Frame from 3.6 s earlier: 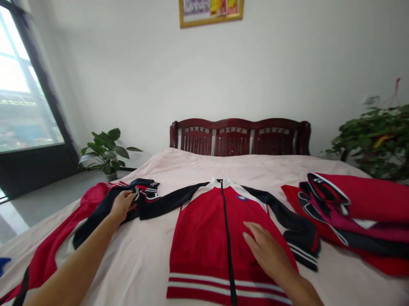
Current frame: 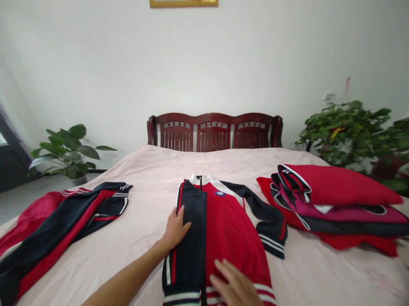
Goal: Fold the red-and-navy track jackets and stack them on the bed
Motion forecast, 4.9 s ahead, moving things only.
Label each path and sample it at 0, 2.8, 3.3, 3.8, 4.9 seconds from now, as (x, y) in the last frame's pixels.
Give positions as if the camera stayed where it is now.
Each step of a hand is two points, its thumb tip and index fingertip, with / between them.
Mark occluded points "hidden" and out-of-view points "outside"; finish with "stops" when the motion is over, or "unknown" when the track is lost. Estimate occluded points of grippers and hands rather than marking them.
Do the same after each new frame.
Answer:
red-and-navy track jacket: (216, 238) (194, 235) (192, 231) (193, 229) (193, 243)
left hand: (187, 221)/(182, 206) (196, 226)/(197, 217) (190, 234)/(188, 216) (190, 238)/(194, 218) (190, 249)/(191, 231)

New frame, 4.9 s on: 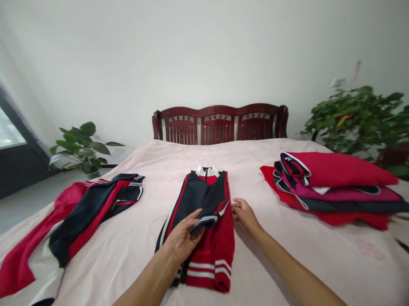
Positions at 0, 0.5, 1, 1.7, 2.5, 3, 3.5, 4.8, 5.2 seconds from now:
red-and-navy track jacket: (203, 221) (201, 224) (201, 226) (199, 223) (206, 213) stops
left hand: (202, 223)/(201, 211) (209, 248)/(210, 229) (177, 251)/(190, 244) (153, 252)/(174, 240) (181, 202)/(184, 204) (198, 216)/(198, 201) (170, 245)/(180, 218) (200, 209)/(199, 198) (188, 209)/(184, 199)
right hand: (230, 204)/(229, 197) (219, 290)/(206, 265) (229, 284)/(213, 270) (226, 262)/(209, 250) (231, 201)/(227, 199) (218, 212)/(218, 199) (240, 246)/(227, 222) (209, 209)/(210, 197) (211, 200)/(216, 191)

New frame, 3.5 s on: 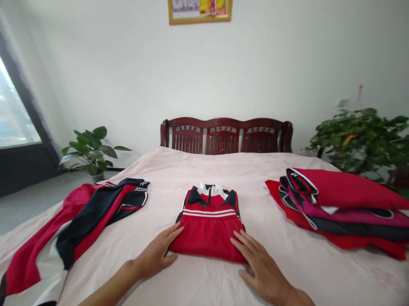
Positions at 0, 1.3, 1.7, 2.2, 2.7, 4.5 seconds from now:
red-and-navy track jacket: (210, 224) (211, 225) (211, 226) (209, 251) (208, 254) hidden
left hand: (173, 255)/(185, 227) (205, 219)/(203, 208) (193, 219)/(189, 208) (176, 235)/(172, 221) (173, 229)/(167, 219) (171, 233)/(165, 222)
right hand: (246, 262)/(232, 236) (214, 220)/(215, 208) (216, 211)/(220, 202) (215, 219)/(223, 221) (207, 224)/(209, 232) unknown

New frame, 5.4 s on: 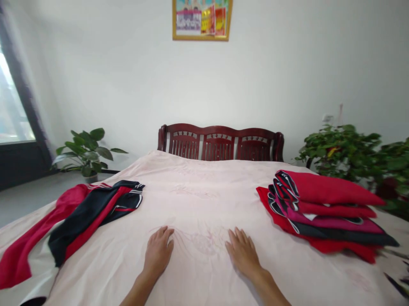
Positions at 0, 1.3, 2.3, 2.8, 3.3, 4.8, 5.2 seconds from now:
red-and-navy track jacket: (70, 224) (70, 224) (125, 226) (149, 235) (155, 226) (168, 240) (177, 210)
left hand: (168, 240)/(172, 231) (133, 271)/(141, 247) (159, 202)/(163, 195) (148, 248)/(154, 219) (145, 219)/(149, 220) (195, 204)/(196, 207) unknown
right hand: (229, 242)/(231, 230) (230, 243)/(230, 233) (242, 239)/(240, 231) (237, 240)/(236, 235) (231, 202)/(230, 200) (218, 217)/(220, 212) unknown

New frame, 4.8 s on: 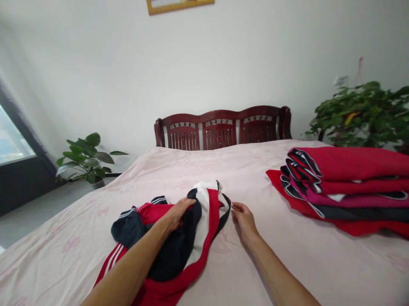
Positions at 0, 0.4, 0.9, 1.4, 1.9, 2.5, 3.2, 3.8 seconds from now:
red-and-navy track jacket: (176, 242) (178, 213) (181, 175) (208, 158) (211, 199) (212, 212) (211, 223) (211, 222)

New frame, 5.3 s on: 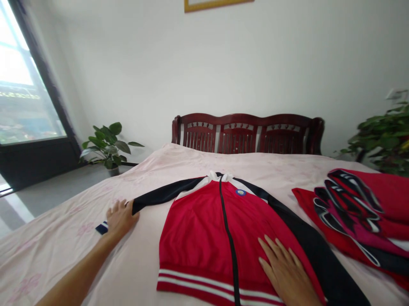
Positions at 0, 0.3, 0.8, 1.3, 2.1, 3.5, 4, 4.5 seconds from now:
red-and-navy track jacket: (227, 236) (227, 237) (229, 239) (229, 237) (241, 236) (246, 245) (236, 239) (171, 233)
left hand: (139, 211)/(136, 203) (122, 199)/(121, 203) (181, 245)/(184, 233) (181, 247)/(182, 222) (210, 193)/(211, 191) (207, 255)/(195, 235) (179, 232)/(181, 225) (130, 187)/(126, 178)
right hand: (263, 262)/(259, 242) (259, 256)/(256, 240) (209, 226)/(211, 222) unknown

